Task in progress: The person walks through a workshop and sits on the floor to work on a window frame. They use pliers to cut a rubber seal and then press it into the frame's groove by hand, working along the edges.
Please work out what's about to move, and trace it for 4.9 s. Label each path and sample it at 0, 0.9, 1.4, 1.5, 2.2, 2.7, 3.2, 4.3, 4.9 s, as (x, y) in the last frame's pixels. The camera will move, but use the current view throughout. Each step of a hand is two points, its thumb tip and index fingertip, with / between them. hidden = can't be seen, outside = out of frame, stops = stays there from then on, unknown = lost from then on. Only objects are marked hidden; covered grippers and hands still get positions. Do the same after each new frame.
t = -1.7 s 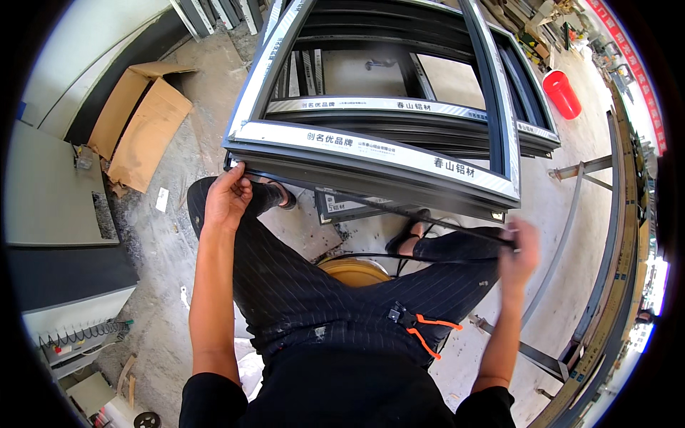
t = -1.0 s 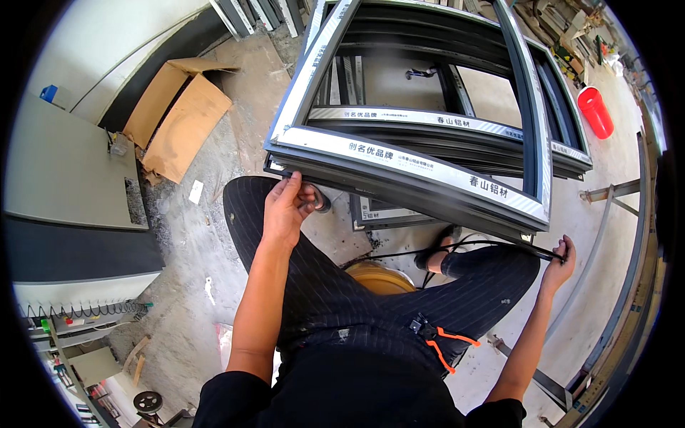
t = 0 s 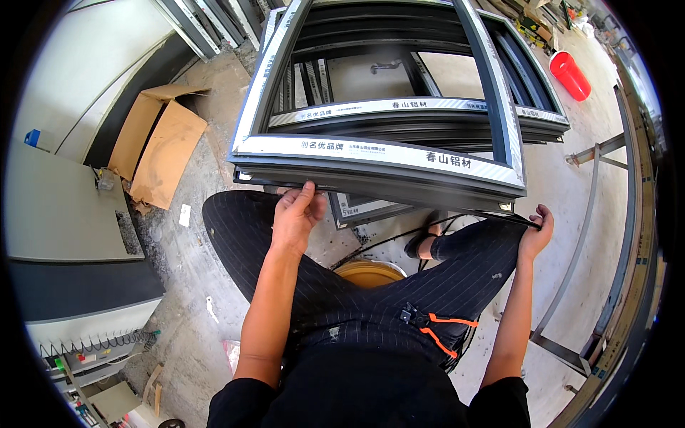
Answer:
black rubber seal strip: (407, 202) (407, 201) (417, 199) (414, 199) (421, 199) (397, 206) (388, 200) (402, 202) (410, 206)
left hand: (307, 182)/(316, 193) (375, 187)/(388, 201) (397, 191)/(406, 205) (393, 190)/(403, 204) (427, 196)/(435, 210) (334, 190)/(341, 201) (254, 177)/(270, 187) (410, 198)/(415, 213) (436, 203)/(443, 215)
right hand: (540, 221)/(541, 207) (536, 224)/(536, 210) (534, 225)/(535, 211) (534, 226)/(533, 211) (536, 222)/(535, 212) (534, 223)/(533, 213) (531, 218)/(532, 205) (498, 233)/(508, 232) (496, 230)/(505, 237)

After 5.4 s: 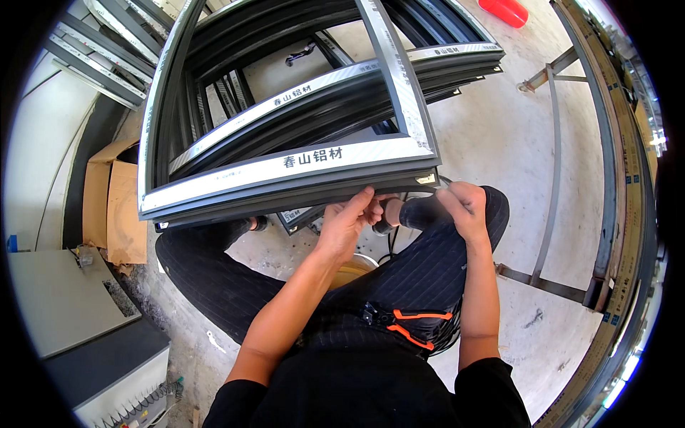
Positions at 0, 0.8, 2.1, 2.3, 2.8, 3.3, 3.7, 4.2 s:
dark aluminium window frame with white tape: (289, 167) (289, 167) (277, 188) (245, 234) (192, 159) (174, 169) stops
black rubber seal strip: (326, 200) (321, 203) hidden hidden (221, 253) (230, 270) (224, 274) (234, 270)
orange-handled cutting pliers: (398, 322) (398, 322) (398, 322) (398, 322) (398, 322) (398, 322) (380, 302) (378, 300)
left hand: (368, 188)/(381, 197) (313, 199)/(331, 210) (245, 177)/(248, 179) (206, 222)/(213, 211) (154, 148)/(151, 136) (252, 266)/(263, 261) (252, 273)/(267, 272) (265, 266)/(280, 262)
right hand: (438, 192)/(453, 204) (435, 190)/(448, 196) (356, 151)/(386, 149) (321, 209)/(355, 211) (210, 181)/(241, 190) (255, 218)/(246, 204) (368, 317)/(366, 296) (372, 308)/(369, 289)

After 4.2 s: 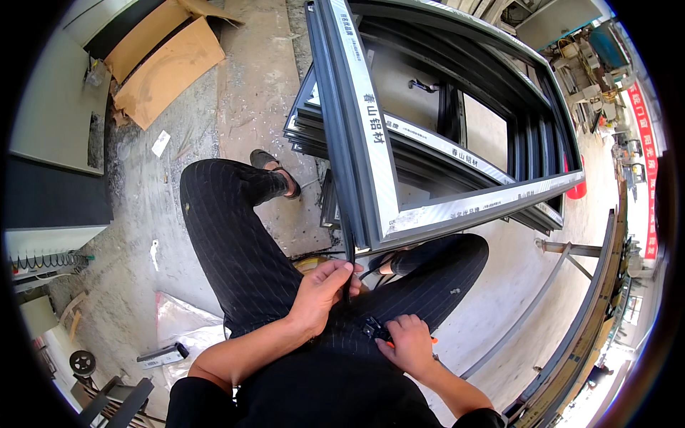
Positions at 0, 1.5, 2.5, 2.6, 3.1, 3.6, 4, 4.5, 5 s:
black rubber seal strip: (349, 264) (321, 248) (306, 243) (308, 243) (313, 243) (351, 279) (350, 276) (351, 271) (355, 273)
orange-handled cutting pliers: (386, 337) (366, 297) (342, 281) (343, 281) (383, 323) (391, 344) stops
left hand: (348, 266)/(359, 270) (322, 266)/(321, 269) (306, 262)/(303, 259) (307, 261)/(304, 259) (309, 262)/(312, 265) (346, 270)/(353, 272) (336, 192)/(339, 195) (343, 200)/(344, 214) (351, 228)/(344, 239)
right hand: (382, 342)/(390, 326) (356, 319)/(357, 293) (338, 294)/(341, 265) (340, 292)/(341, 265) (383, 334)/(386, 310) (354, 320)/(372, 293) (367, 299)/(369, 292) (369, 297)/(361, 295) (370, 291)/(363, 289)

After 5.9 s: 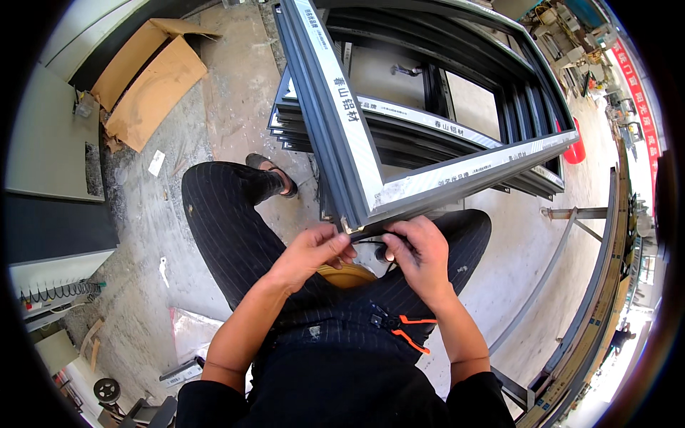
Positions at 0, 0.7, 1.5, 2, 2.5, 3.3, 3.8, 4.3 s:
dark aluminium window frame with white tape: (340, 107) (340, 108) (340, 108) (341, 109) (340, 107) (339, 109) (425, 159) (431, 161)
black rubber seal strip: (365, 236) (368, 232) (369, 233) (370, 233) (367, 235) (359, 235) (324, 211) (332, 214)
left hand: (346, 233)/(350, 245) (358, 239)/(360, 240) (357, 234)/(359, 238) (361, 233)/(360, 240) (350, 239)/(356, 245) (341, 223)/(340, 234) (307, 205)/(312, 214) (320, 209)/(324, 215)
right hand: (388, 241)/(392, 230) (386, 235)/(390, 222) (387, 236)/(390, 224) (387, 236)/(389, 224) (386, 233)/(388, 222) (384, 237)/(380, 225) (352, 221)/(346, 207) (356, 223)/(347, 205)

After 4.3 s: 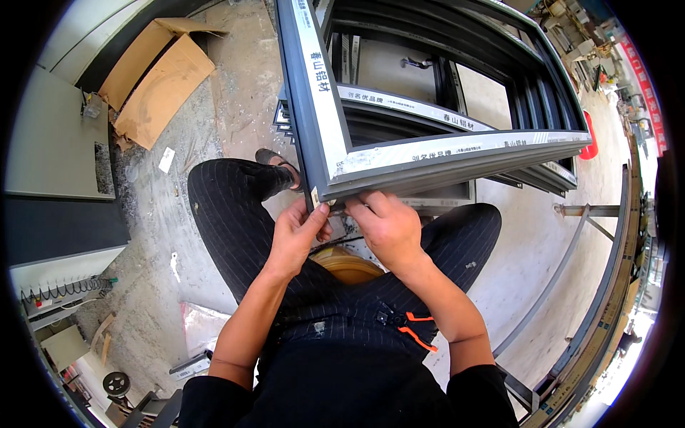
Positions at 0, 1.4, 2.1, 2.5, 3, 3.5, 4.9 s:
dark aluminium window frame with white tape: (439, 155) (438, 153) (447, 156) (395, 133) (364, 114) (363, 91) (370, 94)
black rubber seal strip: (337, 210) (371, 211) (464, 166) (424, 146) (364, 121) (366, 95) (403, 139)
left hand: (325, 205)/(330, 211) (337, 204)/(354, 212) (335, 206)/(351, 216) (253, 161)/(270, 176) (214, 107)/(222, 115) (208, 81)/(220, 85) (218, 76)/(230, 84)
right hand: (362, 219)/(352, 200) (408, 232)/(402, 211) (534, 128)/(533, 120) (504, 140)/(501, 133) (450, 134)/(456, 137) (443, 111)/(449, 117) (576, 202)/(580, 197)

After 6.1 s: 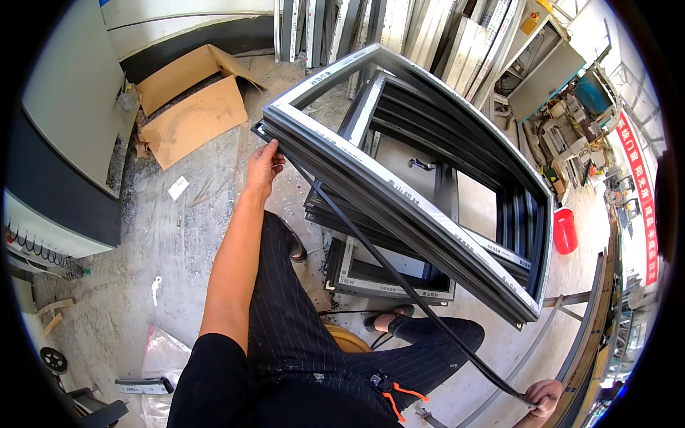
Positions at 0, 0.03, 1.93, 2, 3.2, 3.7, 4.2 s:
black rubber seal strip: (391, 270) (393, 270) (400, 248) (404, 241) (423, 249) (420, 251) (428, 252)
left hand: (274, 140)/(277, 151) (275, 140)/(277, 151) (290, 151)/(289, 161) (291, 151)/(290, 160) (316, 168)/(315, 190) (327, 174)/(333, 198) (347, 191)/(352, 204)
right hand: (544, 398)/(534, 403) (547, 394)/(535, 401) (560, 354)/(551, 366) (553, 339)/(546, 349) (532, 298)/(529, 309) stops

